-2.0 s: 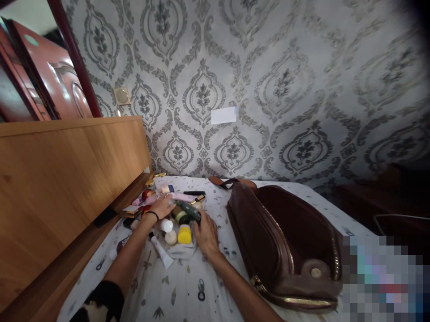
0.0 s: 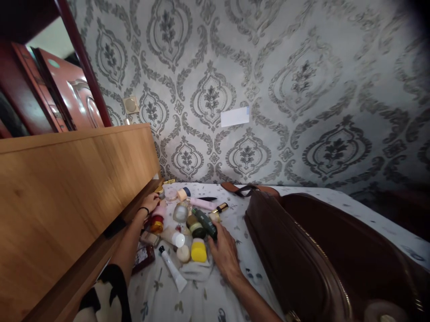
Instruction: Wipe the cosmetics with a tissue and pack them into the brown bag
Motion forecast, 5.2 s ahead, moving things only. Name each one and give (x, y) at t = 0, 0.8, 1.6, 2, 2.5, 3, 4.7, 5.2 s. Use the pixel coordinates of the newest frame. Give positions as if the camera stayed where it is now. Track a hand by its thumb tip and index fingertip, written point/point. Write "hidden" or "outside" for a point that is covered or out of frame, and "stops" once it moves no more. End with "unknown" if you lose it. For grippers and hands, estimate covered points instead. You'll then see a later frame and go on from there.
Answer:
shiny gold cosmetic tube: (169, 182) (169, 182) (175, 185) (179, 184) (195, 218) stops
left hand: (162, 197)/(160, 194) (172, 180)/(170, 177) (177, 186)/(176, 183) (177, 190)/(179, 188) (170, 213)/(170, 217) (171, 214)/(173, 215) (186, 213)/(184, 206) unknown

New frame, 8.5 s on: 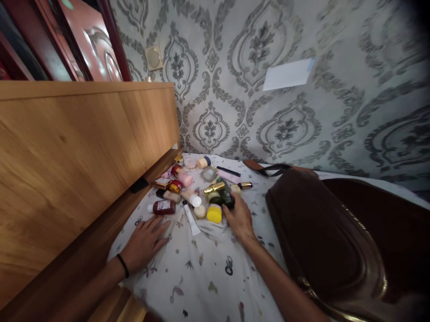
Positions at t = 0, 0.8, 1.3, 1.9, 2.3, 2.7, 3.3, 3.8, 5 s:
left hand: (164, 237)/(170, 223) (170, 229)/(175, 218) (151, 230)/(160, 233) (157, 237)/(174, 219) (160, 231)/(177, 215) (146, 238)/(168, 226) (150, 235)/(161, 227) (150, 235)/(161, 226) unknown

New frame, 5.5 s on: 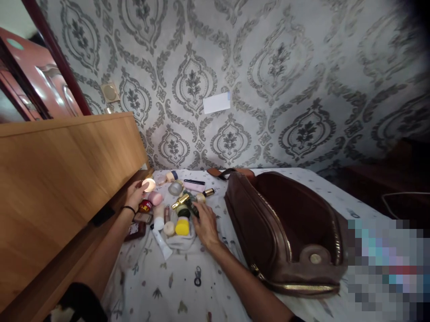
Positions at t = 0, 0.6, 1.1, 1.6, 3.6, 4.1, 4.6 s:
red jar with rose-gold lid: (148, 187) (185, 220) (198, 225) (199, 223) (197, 224) (198, 224) (200, 226)
white tissue: (180, 242) (180, 242) (182, 244) (152, 215) hidden hidden hidden
left hand: (150, 183)/(147, 182) (171, 208)/(180, 212) (183, 242)/(181, 244) (133, 208)/(142, 211) (169, 189)/(175, 184) (186, 192)/(194, 186) (183, 187)/(187, 179)
right hand: (197, 217)/(192, 203) (175, 233)/(183, 210) (189, 232)/(196, 216) stops

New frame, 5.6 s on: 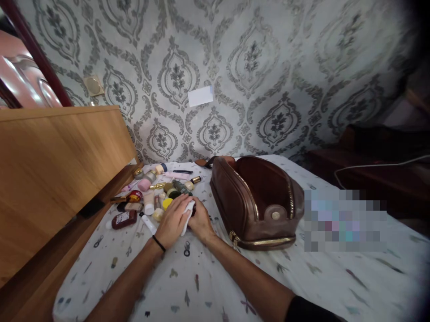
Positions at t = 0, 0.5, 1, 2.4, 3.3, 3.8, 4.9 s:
red jar with rose-gold lid: (192, 211) (186, 214) (179, 216) (173, 213) (177, 218) (178, 215) (191, 224)
white tissue: (188, 215) (180, 216) (167, 211) (169, 202) (172, 203) (168, 204) (183, 214)
left hand: (189, 211)/(194, 199) (177, 206)/(178, 201) (168, 202)/(168, 199) (163, 201)/(173, 194) (174, 204)/(173, 199) (171, 202)/(174, 195) (186, 214)/(188, 210)
right hand: (185, 212)/(185, 201) (173, 226)/(174, 211) (166, 232)/(173, 204) (177, 210)/(176, 207) (173, 224)/(177, 199) (173, 225)/(180, 200) (189, 215)/(187, 207)

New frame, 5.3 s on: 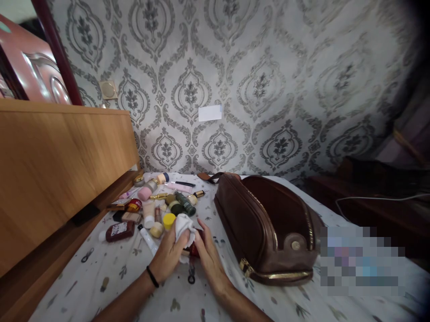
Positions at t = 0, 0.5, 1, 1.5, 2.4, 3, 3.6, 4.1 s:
red jar with rose-gold lid: (193, 246) (191, 247) (197, 243) (200, 248) (198, 241) (199, 234) (202, 240) (202, 237)
white tissue: (185, 229) (180, 225) (177, 229) (194, 236) (192, 234) (188, 230) stops
left hand: (188, 229)/(193, 222) (183, 224)/(187, 224) (180, 222)/(181, 218) (194, 242)/(197, 230) (198, 247)/(198, 224) (193, 242)/(192, 219) (197, 245)/(197, 225) (194, 246)/(199, 226)
right hand: (195, 232)/(195, 220) (191, 237)/(186, 232) (202, 226)/(192, 228) (205, 226)/(195, 224) (206, 225)/(198, 223) (213, 219)/(194, 226) (211, 220)/(193, 229) (211, 220)/(197, 223)

